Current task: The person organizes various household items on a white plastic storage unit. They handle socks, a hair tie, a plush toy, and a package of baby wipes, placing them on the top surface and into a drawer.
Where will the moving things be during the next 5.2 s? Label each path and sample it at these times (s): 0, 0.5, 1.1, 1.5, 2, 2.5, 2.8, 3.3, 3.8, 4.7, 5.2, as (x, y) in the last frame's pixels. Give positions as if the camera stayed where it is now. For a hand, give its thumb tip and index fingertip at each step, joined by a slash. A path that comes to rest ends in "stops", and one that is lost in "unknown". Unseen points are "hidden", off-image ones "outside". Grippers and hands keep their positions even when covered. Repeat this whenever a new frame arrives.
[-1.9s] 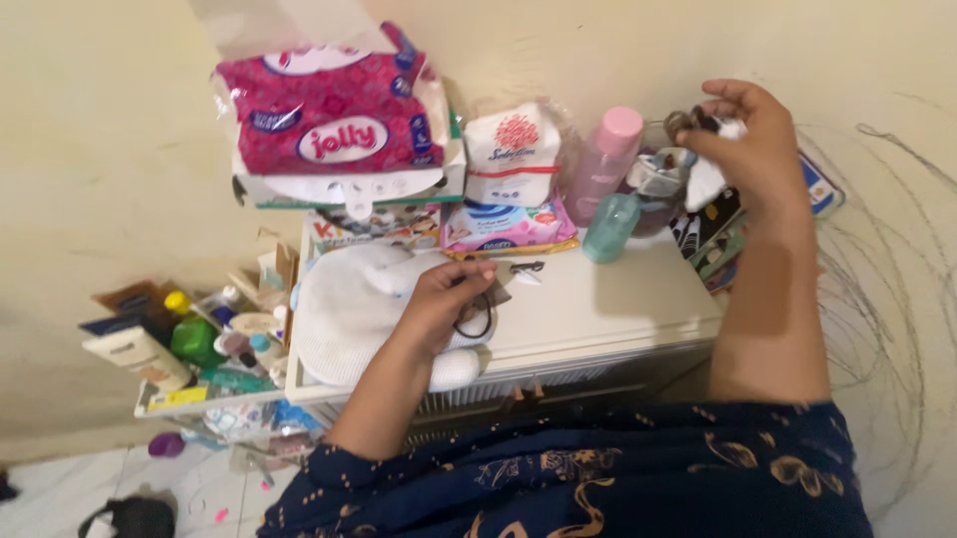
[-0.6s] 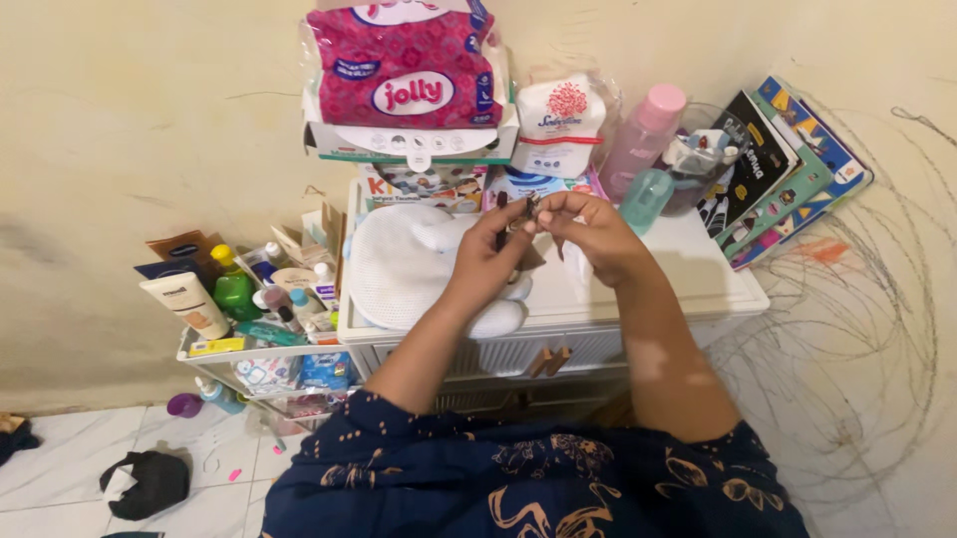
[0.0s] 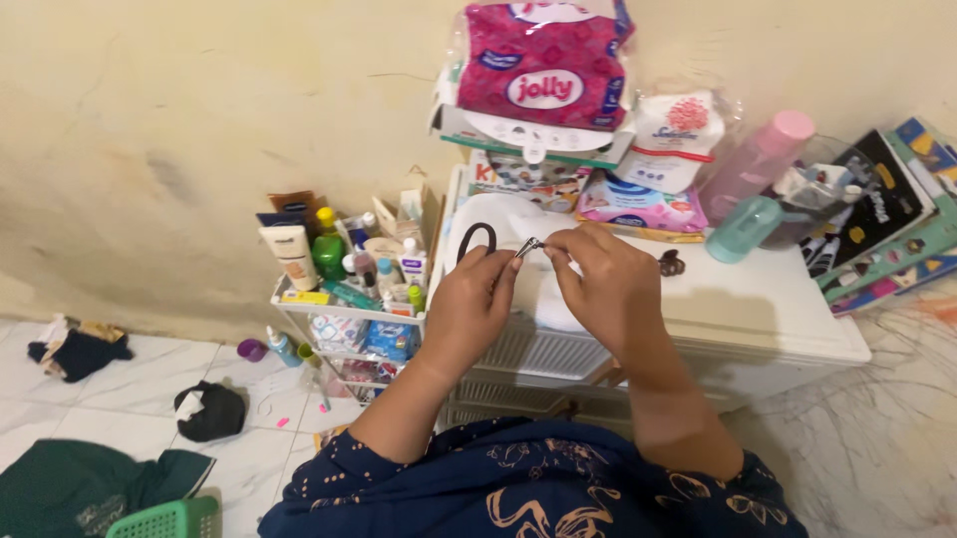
dark hair tie: (477, 244) (433, 325) (366, 372) (298, 310) (210, 325) (175, 347) (151, 296) (175, 273) (215, 296) (196, 275) hidden
metal nail clipper: (529, 247) (426, 249) (385, 302) (346, 296) (367, 282) (331, 266) (334, 265) (360, 262) (307, 263) hidden hidden
crumpled white tissue: hidden hidden (411, 364) (381, 355) (393, 337) (342, 313) (339, 309) (368, 303) (321, 309) (210, 301) (219, 303)
left hand: (517, 263)/(515, 259) (430, 273)/(442, 260) (370, 319)/(396, 314) (330, 321)/(337, 309) (259, 347)/(248, 300) (182, 334)/(175, 332) (164, 299)/(147, 284) (176, 260)/(176, 246) (226, 272)/(240, 261) (205, 239)/(209, 256) (278, 281)/(281, 287)
right hand: (550, 251)/(553, 245) (427, 278)/(426, 254) (384, 317)/(383, 292) (347, 311)/(346, 290) (369, 287)/(373, 271) (322, 276)/(324, 264) (326, 272)/(332, 262) (360, 267)/(368, 258) (312, 267)/(319, 261) (204, 265)/(212, 257) (217, 263)/(227, 259)

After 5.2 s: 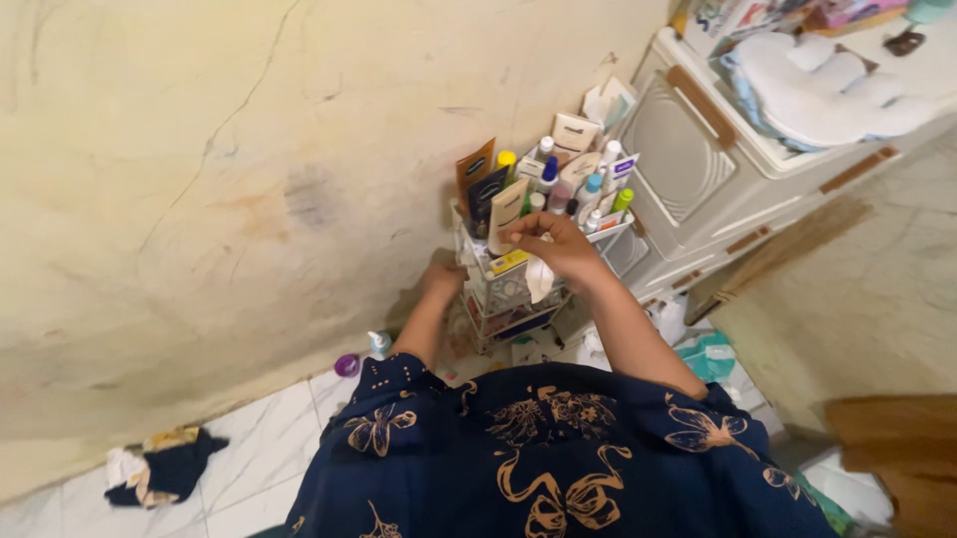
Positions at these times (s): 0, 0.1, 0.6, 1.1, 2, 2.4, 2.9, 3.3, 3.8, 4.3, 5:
dark hair tie: hidden hidden hidden hidden (555, 220) (526, 224) (483, 238) (484, 233) (495, 242) (583, 216) (530, 234)
crumpled white tissue: (538, 278) (548, 277) (587, 278) (606, 264) (601, 265) (592, 255) (544, 272) (544, 274) (552, 287) (617, 252) (557, 260)
left hand: (468, 263)/(465, 271) (469, 262)/(463, 268) (463, 261)/(456, 262) (468, 243)/(466, 259) (536, 212)/(539, 209) (492, 232)/(485, 215) (454, 246)/(451, 232) (449, 233)/(454, 227) (462, 240)/(465, 237) (487, 255)/(484, 240) (501, 263)/(496, 254)
right hand: (515, 240)/(512, 234) (523, 239)/(522, 233) (569, 238)/(565, 232) (593, 224)/(587, 217) (566, 229)/(554, 227) (557, 217)/(546, 224) (511, 237)/(505, 234) (514, 235)/(509, 234) (523, 248)/(519, 247) (597, 215)/(599, 212) (542, 233)/(553, 227)

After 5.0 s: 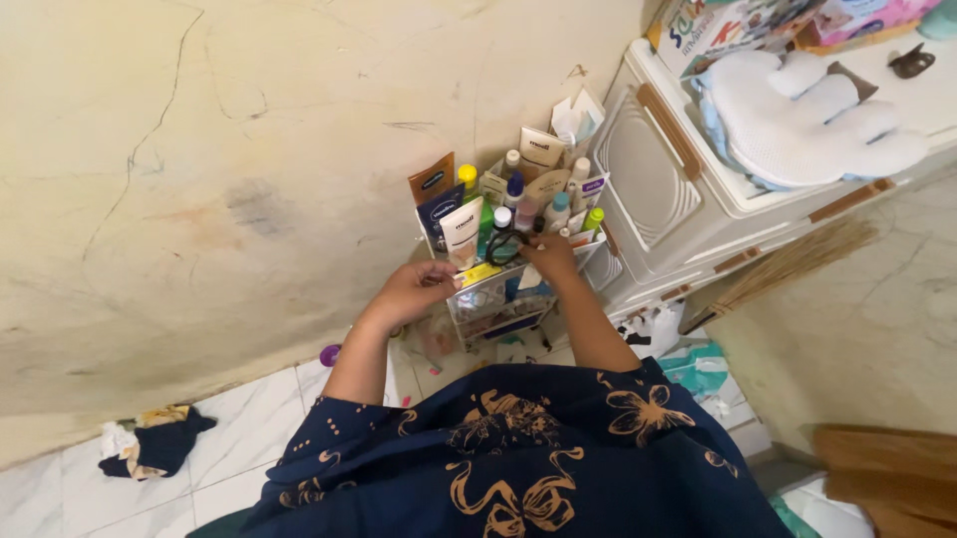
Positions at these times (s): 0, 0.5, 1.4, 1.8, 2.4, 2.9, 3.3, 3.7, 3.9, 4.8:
dark hair tie: (505, 247) (533, 239) (512, 249) (516, 253) (517, 253) (538, 249) (559, 246) stops
crumpled white tissue: (531, 275) (563, 269) (539, 271) (540, 280) (549, 284) (645, 269) (771, 250) outside outside outside
blue and white plush toy: (800, 123) (800, 123) (800, 123) (800, 123) (800, 123) (800, 123) (801, 106) (900, 124) (891, 168) (778, 222)
left hand: (457, 287)/(456, 274) (468, 284)/(469, 269) (496, 281)/(490, 266) (509, 292)/(508, 273) (512, 289)/(508, 270) (585, 247)/(586, 234) (689, 191)/(688, 168) (915, 200)/(892, 74) (944, 197)/(913, 135) (820, 198)/(812, 159)
right hand: (517, 246)/(531, 240) (547, 235)/(547, 222) (524, 239)/(529, 236) (528, 250)/(538, 242) (540, 247)/(545, 242) (708, 169)/(715, 154) (791, 154)/(803, 124) outside outside outside/(921, 45)

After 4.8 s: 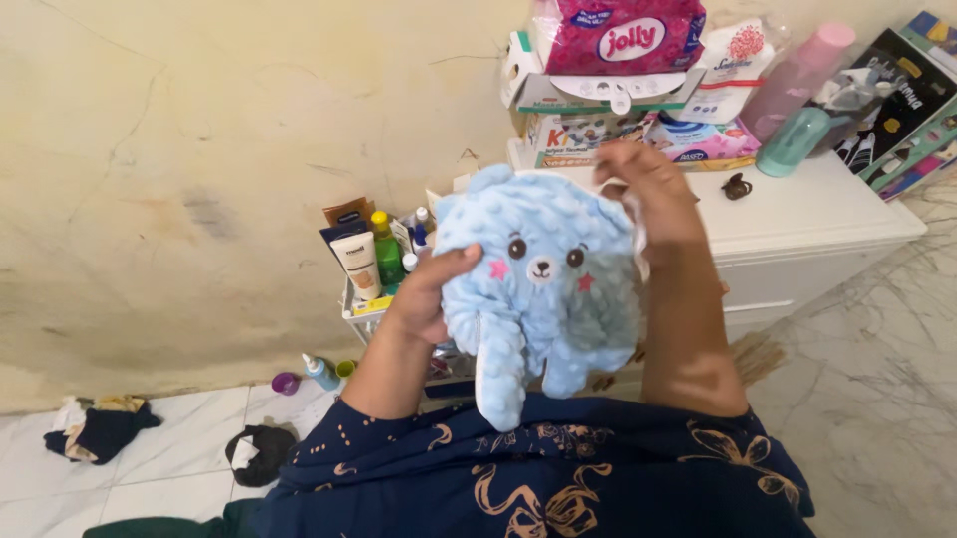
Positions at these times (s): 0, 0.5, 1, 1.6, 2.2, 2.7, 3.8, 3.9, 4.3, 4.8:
crumpled white tissue: (771, 216) (788, 192) (702, 204) (674, 211) (644, 219) (472, 252) (453, 269) (466, 262) (560, 227) (686, 180)
small gray-brown comb: (672, 192) (672, 192) (677, 187) (663, 201) (596, 235) (440, 262) (431, 286) hidden hidden hidden
blue and white plush toy: (538, 287) (552, 255) (453, 253) (410, 291) (338, 289) (189, 356) (309, 301) (331, 291) (389, 254) (364, 246)
left hand: (474, 252)/(507, 229) (486, 219)/(518, 190) (392, 242)/(405, 202) (345, 290)/(356, 243) (264, 309)/(274, 259) (86, 405)/(106, 334) (267, 310)/(268, 278) (290, 298)/(293, 267) (354, 265)/(360, 229) (328, 274)/(329, 232)
right hand: (623, 159)/(606, 159) (794, 187)/(813, 159) (676, 202)/(684, 190) (668, 208)/(668, 207) (615, 214)/(607, 217) (456, 252)/(448, 242) (438, 271)/(432, 259) (446, 263)/(441, 250) (681, 182)/(689, 167) (653, 181)/(660, 171)

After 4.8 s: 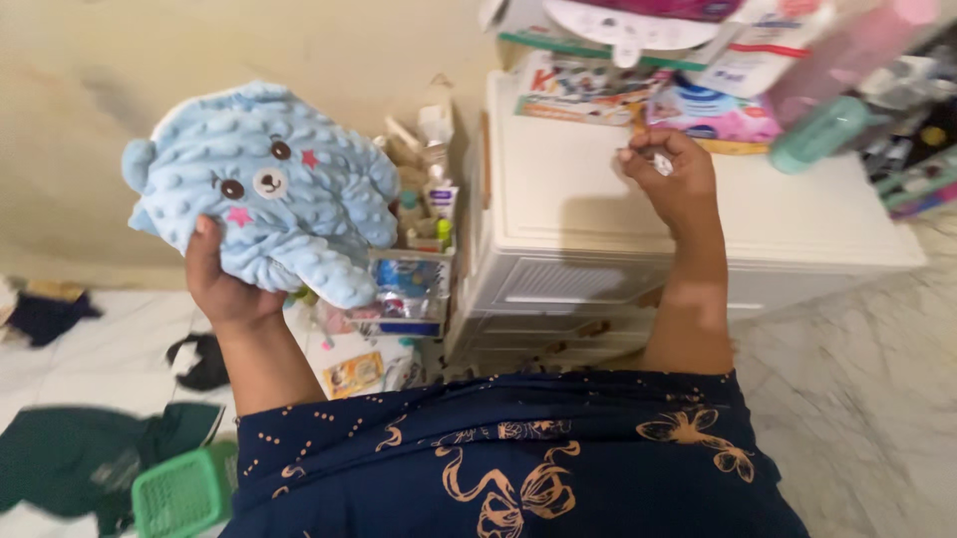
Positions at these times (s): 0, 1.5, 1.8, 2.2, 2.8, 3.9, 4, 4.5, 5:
crumpled white tissue: (661, 163) (358, 220) (415, 232) (577, 256) (899, 303) hidden hidden hidden hidden
blue and white plush toy: (266, 191) (92, 225) (224, 226) (479, 265) (801, 244) outside outside outside outside
left hand: (199, 224)/(216, 170) (17, 250)/(64, 199) (148, 232)/(206, 174) (417, 271)/(414, 194) (678, 249)/(669, 203) (660, 225)/(654, 175) (659, 224)/(652, 175) (657, 225)/(651, 183) (662, 224)/(657, 185)
right hand: (624, 158)/(634, 147) (329, 185)/(330, 186) (375, 243)/(372, 197) (527, 286)/(534, 242) (826, 271)/(903, 253) outside outside outside outside

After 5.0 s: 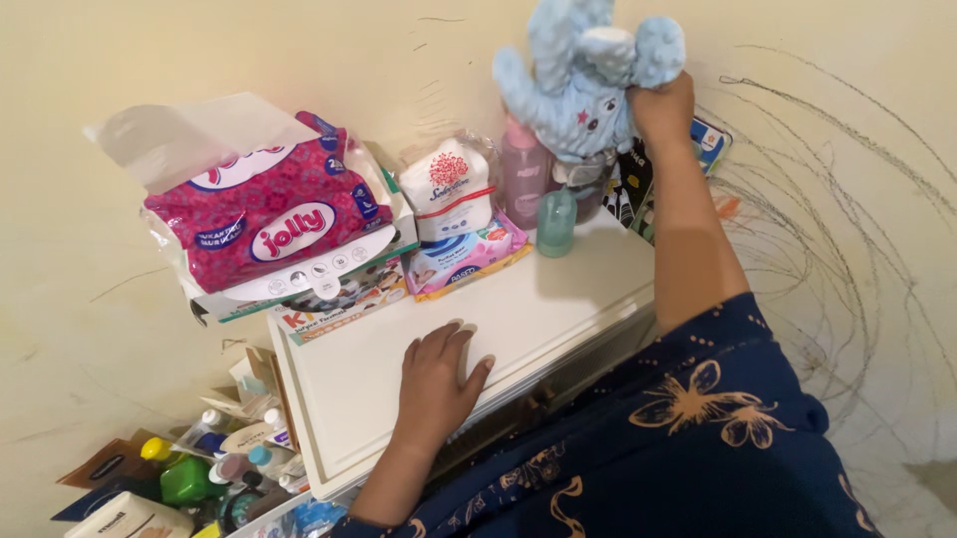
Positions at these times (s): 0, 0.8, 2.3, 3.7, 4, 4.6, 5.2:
crumpled white tissue: hidden hidden (451, 337) (344, 528) (284, 536) (293, 502) (307, 519)
blue and white plush toy: (586, 82) (601, 87) (610, 123) hidden hidden hidden hidden
left hand: (488, 362)/(468, 330) (485, 364)/(468, 334) (464, 360)/(425, 314) (347, 520)/(337, 510) outside outside outside
right hand: (633, 86)/(640, 66) (619, 113)/(689, 54) (464, 341)/(447, 317) (356, 528)/(326, 516) (301, 522)/(288, 503) (306, 496)/(311, 470) (320, 511)/(321, 488)

